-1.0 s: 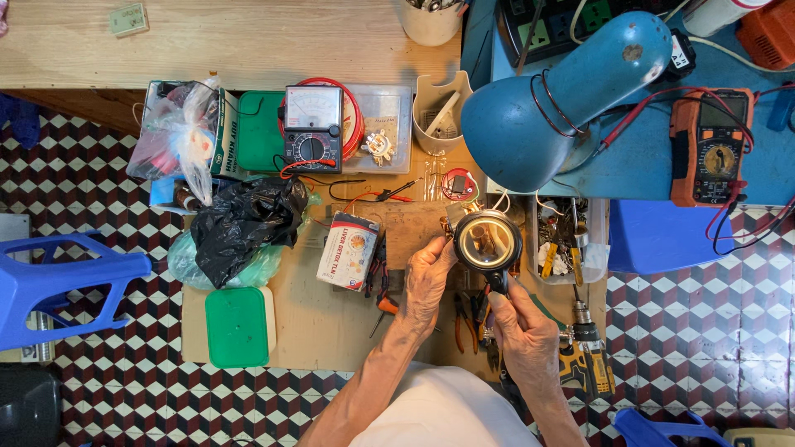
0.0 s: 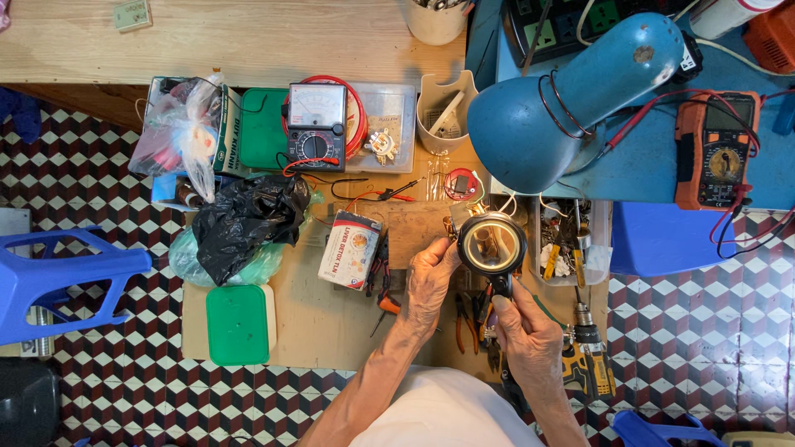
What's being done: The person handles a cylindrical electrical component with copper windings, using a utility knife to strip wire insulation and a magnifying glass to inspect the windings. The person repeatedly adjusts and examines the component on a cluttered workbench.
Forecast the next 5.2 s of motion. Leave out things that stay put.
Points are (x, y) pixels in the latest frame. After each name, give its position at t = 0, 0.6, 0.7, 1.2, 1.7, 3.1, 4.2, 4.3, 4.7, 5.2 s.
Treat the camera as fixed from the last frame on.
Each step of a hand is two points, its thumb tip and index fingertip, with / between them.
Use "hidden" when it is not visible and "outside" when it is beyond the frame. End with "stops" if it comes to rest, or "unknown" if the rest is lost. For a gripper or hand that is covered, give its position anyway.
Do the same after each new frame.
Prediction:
black magnifying glass with stand: (494, 262) (495, 261) (494, 263) (494, 262) (493, 263) (719, 278) (737, 134) stops
metal motor stator with copper windings: (458, 225) (459, 222) (459, 224) (459, 223) (458, 224) (453, 245) (441, 241) (442, 241) (441, 240) (455, 225)
left hand: (461, 245)/(472, 252) (462, 243)/(474, 249) (461, 244)/(473, 249) (459, 245)/(473, 248) (459, 247)/(470, 256) (444, 250)/(457, 254) (435, 240)/(445, 241) (436, 240)/(446, 239) (432, 230)/(438, 237) (466, 251)/(468, 245)
right hand: (500, 304)/(500, 278) (499, 305)/(501, 278) (499, 305)/(501, 278) (498, 304)/(499, 277) (498, 307)/(501, 279) (664, 302)/(633, 316) (636, 224)/(647, 208) (576, 247)/(584, 233) (512, 271)/(510, 265) (488, 236)/(481, 226)

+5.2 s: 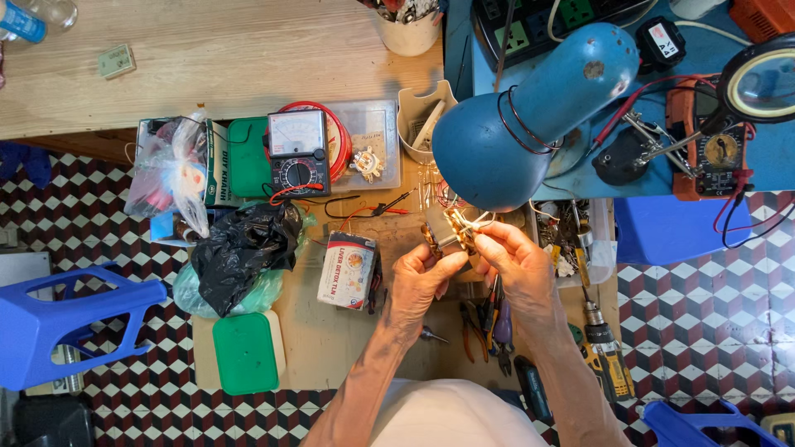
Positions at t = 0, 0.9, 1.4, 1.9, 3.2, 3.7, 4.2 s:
left hand: (460, 257)/(463, 251) (466, 240)/(467, 226) (465, 242)/(467, 227) (464, 248)/(466, 233) (468, 248)/(470, 230) (466, 251)/(470, 234) (458, 248)/(465, 242)

